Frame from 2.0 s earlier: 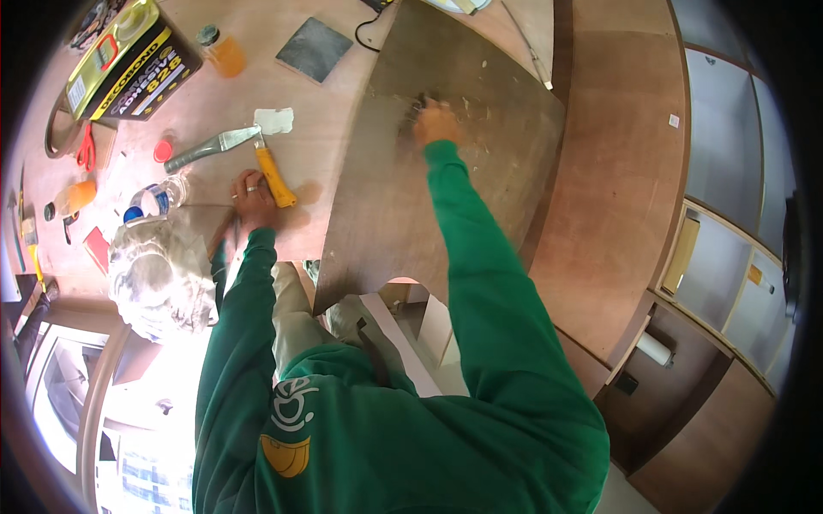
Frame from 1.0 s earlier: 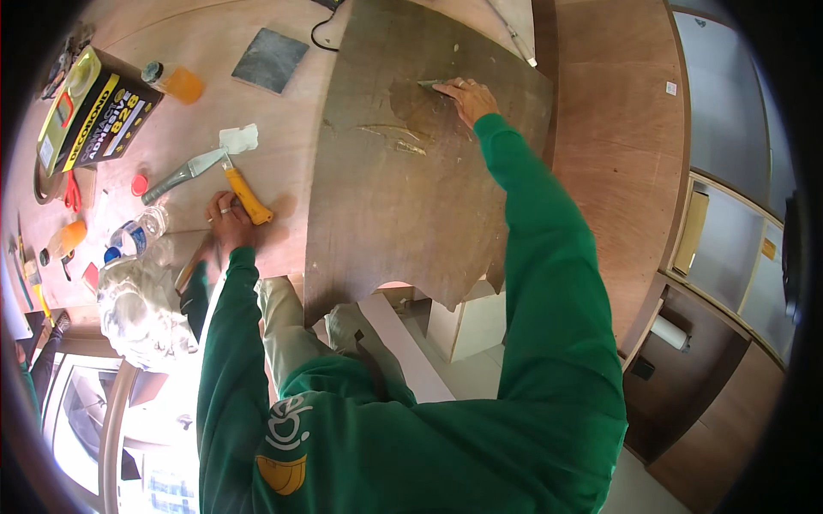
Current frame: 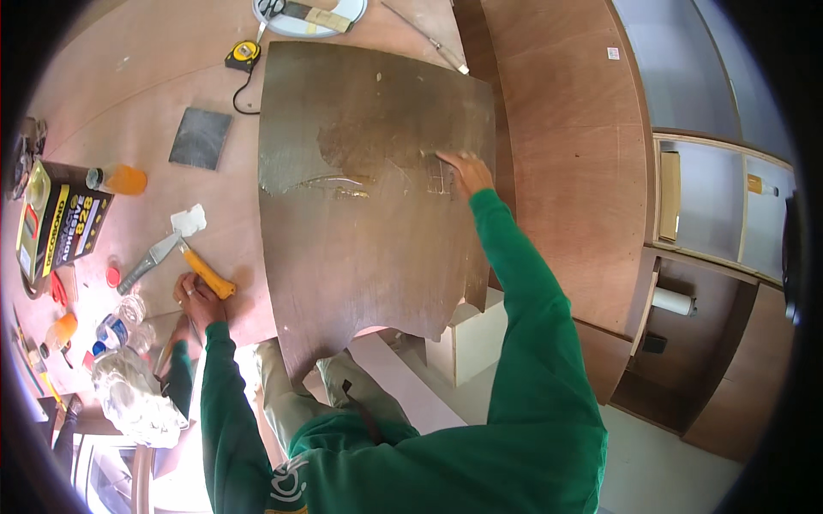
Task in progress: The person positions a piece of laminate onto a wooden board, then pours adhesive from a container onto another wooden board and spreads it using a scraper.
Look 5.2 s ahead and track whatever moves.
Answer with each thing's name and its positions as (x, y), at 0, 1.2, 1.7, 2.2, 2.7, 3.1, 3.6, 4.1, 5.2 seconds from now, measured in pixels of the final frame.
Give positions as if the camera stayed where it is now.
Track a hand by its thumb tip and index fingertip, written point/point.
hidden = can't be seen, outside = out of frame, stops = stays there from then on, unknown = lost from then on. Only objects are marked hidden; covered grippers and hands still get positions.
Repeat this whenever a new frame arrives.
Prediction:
gray square metal scraper: (435, 155) (373, 148) (297, 165) (361, 175) (264, 211) (322, 198) (427, 203) (439, 248) (399, 196)
right hand: (458, 167)/(441, 153) (374, 161)/(381, 157) (302, 186)/(299, 168) (359, 183)/(358, 175) (273, 228)/(272, 214) (340, 210)/(317, 204) (452, 218)/(423, 211) (460, 262)/(445, 246) (398, 203)/(407, 205)

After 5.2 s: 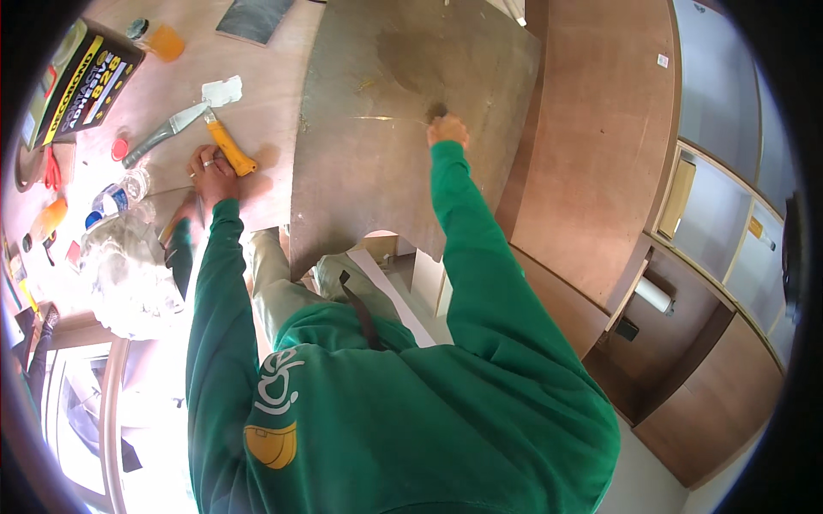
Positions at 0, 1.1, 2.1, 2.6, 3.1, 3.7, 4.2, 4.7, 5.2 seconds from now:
gray square metal scraper: (437, 113) (384, 124) (466, 195) (380, 148) (272, 188) (296, 211) (366, 178) (456, 211) (480, 190)
right hand: (435, 119)/(442, 124) (398, 134)/(378, 121) (470, 210)/(470, 197) (371, 171)/(380, 146) (289, 200)/(283, 178) (310, 227)/(300, 202) (383, 188)/(360, 184) (470, 223)/(453, 210) (481, 209)/(484, 189)

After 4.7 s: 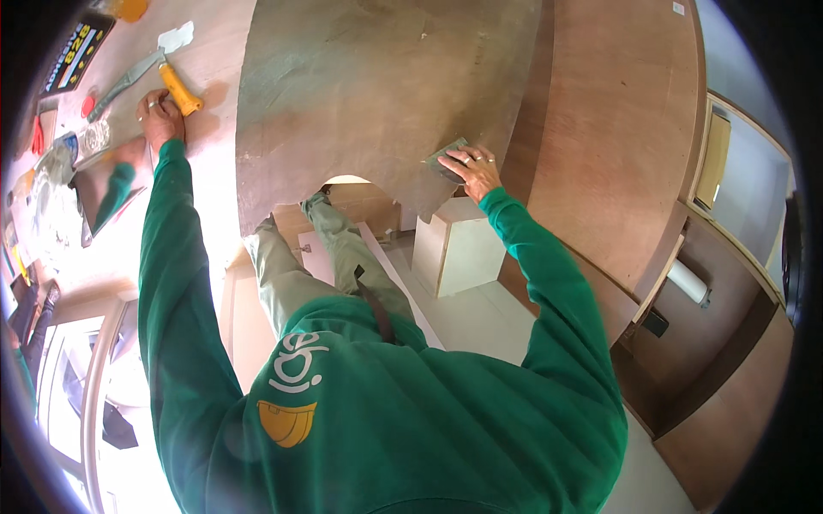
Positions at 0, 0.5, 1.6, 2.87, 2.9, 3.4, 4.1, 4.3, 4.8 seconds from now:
gray square metal scraper: (449, 161) (480, 137) (435, 38) (343, 131) (332, 129) (277, 143) (293, 77) (274, 113) outside
left hand: (164, 101)/(165, 91) (164, 101)/(166, 92) (167, 103)/(168, 90) (171, 102)/(171, 91) (172, 102)/(171, 90) (174, 106)/(174, 94) (180, 104)/(182, 92) (175, 100)/(176, 94) (166, 109)/(167, 97)
right hand: (467, 176)/(443, 157) (481, 161)/(484, 136) (452, 56)/(439, 35) (336, 145)/(359, 120) (323, 143)/(345, 116) (277, 140)/(284, 130) (303, 109)/(298, 72) (293, 136)/(279, 99) outside

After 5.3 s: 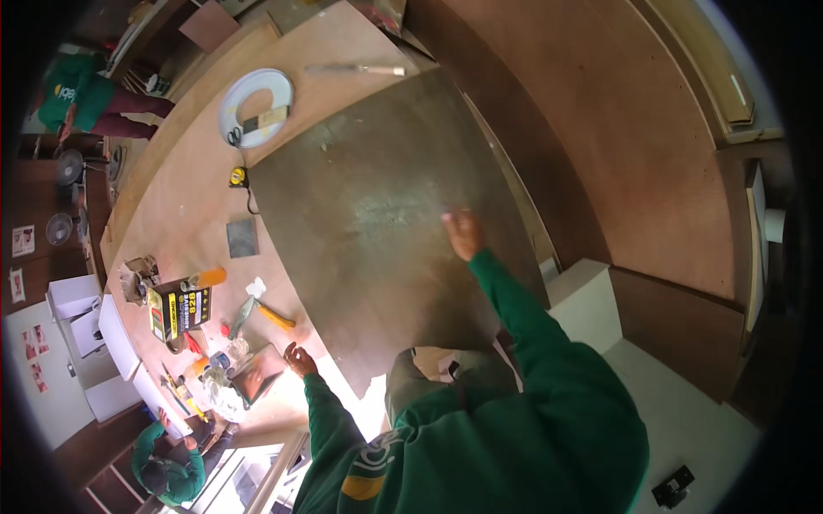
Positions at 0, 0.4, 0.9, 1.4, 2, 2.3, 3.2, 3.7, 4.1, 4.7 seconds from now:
dark brown laminate sheet: (392, 225) (392, 225) (377, 231) (390, 226) (401, 224) (378, 230) (393, 239) (389, 236) (275, 332) outside
gray square metal scraper: (449, 216) (553, 230) (359, 114) (382, 198) (534, 208) (497, 174) (500, 154) (529, 132) outside hidden
left hand: (296, 350)/(290, 345) (301, 350)/(294, 346) (349, 380)/(340, 381) (353, 382)/(346, 382) (322, 353)/(312, 349) (294, 306)/(283, 303) (272, 286)/(282, 273) (266, 306)/(268, 290) (206, 457)/(201, 431) outside
right hand: (444, 216)/(445, 211) (550, 234)/(552, 235) (373, 120)/(360, 111) (401, 202)/(391, 193) (545, 204)/(537, 203) (509, 167)/(505, 166) (508, 150)/(510, 145) (539, 130)/(530, 119) unknown

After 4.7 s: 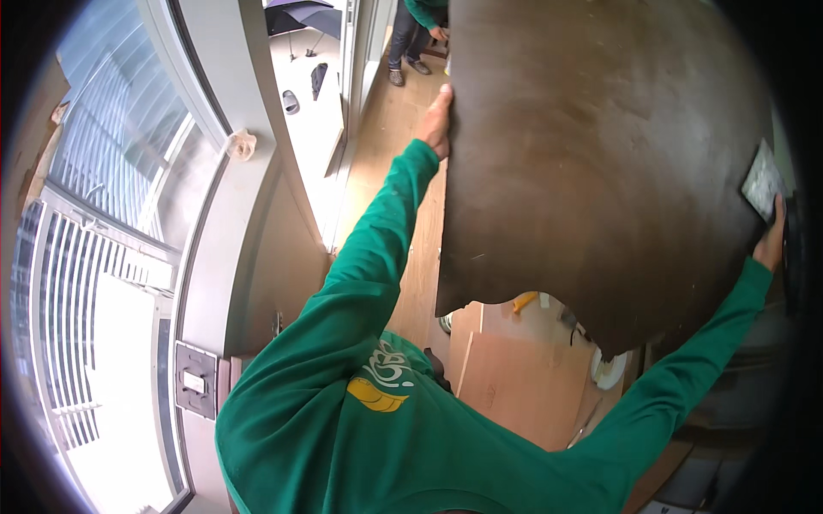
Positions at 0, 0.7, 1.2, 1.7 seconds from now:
dark brown laminate sheet: (592, 161) (433, 22) outside (295, 0)
gray square metal scraper: (764, 181) outside outside outside
left hand: (447, 85)/(464, 90) (294, 69)/(305, 62) (254, 77)/(261, 71) (222, 94)/(226, 88)
right hand: (778, 197)/(776, 188) outside outside outside

